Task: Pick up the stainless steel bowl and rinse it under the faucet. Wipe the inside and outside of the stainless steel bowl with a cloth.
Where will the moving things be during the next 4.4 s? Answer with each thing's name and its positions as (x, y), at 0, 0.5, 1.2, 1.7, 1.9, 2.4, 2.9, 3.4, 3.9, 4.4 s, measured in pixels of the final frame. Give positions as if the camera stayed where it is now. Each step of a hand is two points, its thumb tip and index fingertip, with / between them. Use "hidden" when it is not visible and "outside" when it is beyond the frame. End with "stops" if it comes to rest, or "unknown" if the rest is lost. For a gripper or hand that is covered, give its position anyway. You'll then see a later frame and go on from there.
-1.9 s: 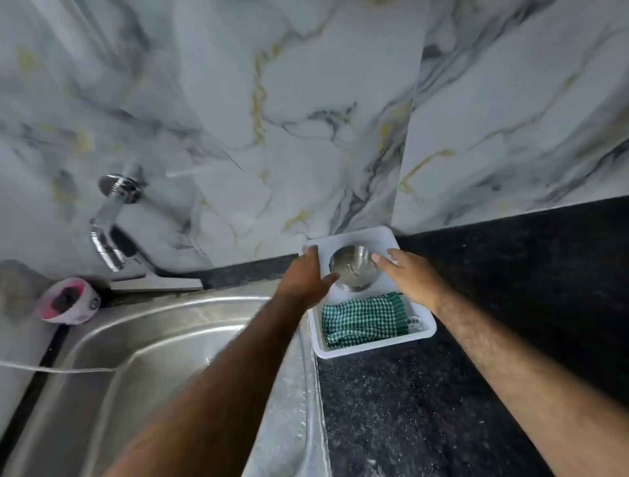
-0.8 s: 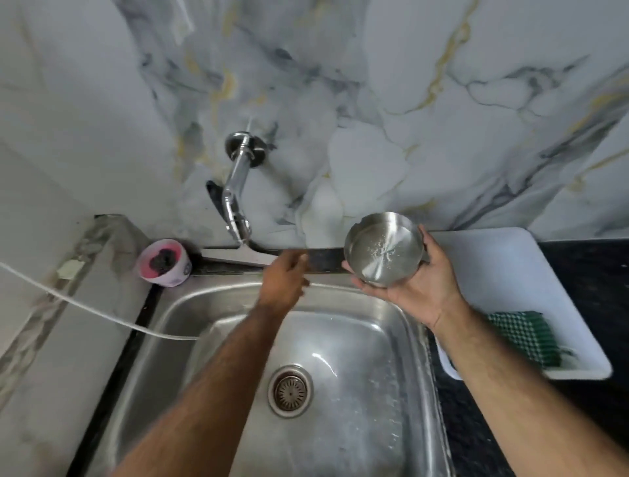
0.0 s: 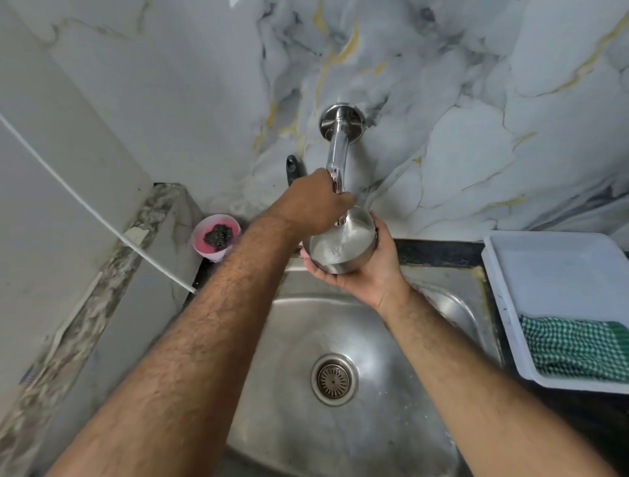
stainless steel bowl: (341, 241) (331, 243) (344, 263) (345, 302) (389, 291) outside outside (540, 270) (445, 271) (442, 268)
green checkered cloth: (575, 347) (575, 347) (575, 347) (575, 347) (575, 347) (604, 352) (577, 325) (504, 266) (413, 282) (399, 317)
left hand: (349, 192)/(331, 193) (355, 190)/(333, 197) (354, 185)/(323, 200) (358, 186)/(327, 203) (345, 197)/(329, 220) (599, 351)/(600, 328) (593, 329)/(585, 308) (507, 260)/(505, 248) (411, 278)/(413, 271) (441, 305)/(444, 301)
right hand: (360, 211)/(316, 227) (351, 211)/(300, 233) (348, 232)/(329, 236) (334, 334)/(329, 287) (395, 268)/(376, 266) outside outside (566, 233)/(508, 237) (454, 229)/(425, 249) (450, 227)/(423, 250)

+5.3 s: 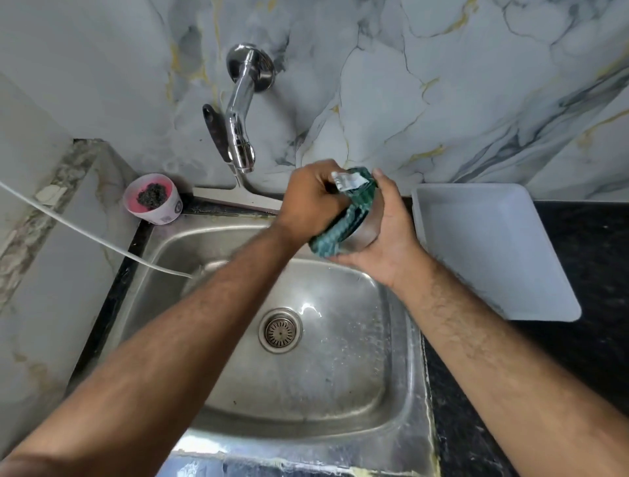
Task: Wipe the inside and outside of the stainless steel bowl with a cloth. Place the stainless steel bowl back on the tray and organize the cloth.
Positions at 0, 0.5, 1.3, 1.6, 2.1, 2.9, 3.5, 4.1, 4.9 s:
stainless steel bowl: (362, 218) (372, 194) (344, 221) (351, 257) (352, 238) (336, 256) (341, 233) (405, 215) (459, 221)
green checkered cloth: (346, 211) (311, 189) (319, 188) (357, 187) (325, 203) (317, 237) (327, 235) (371, 232) (345, 236)
left hand: (342, 201)/(347, 197) (314, 166)/(320, 170) (311, 171)/(309, 183) (345, 178)/(343, 180) (318, 200)/(316, 194) (326, 217)/(329, 216) (317, 228)/(320, 220) (378, 217)/(386, 211) (355, 236)/(345, 228)
right hand: (367, 174)/(333, 190) (403, 161)/(361, 173) (362, 181)/(361, 219) (363, 198)/(354, 220) (383, 215)/(362, 214) (335, 217)/(304, 223) (335, 195)/(322, 195) (418, 180)/(389, 186) (491, 204)/(475, 220)

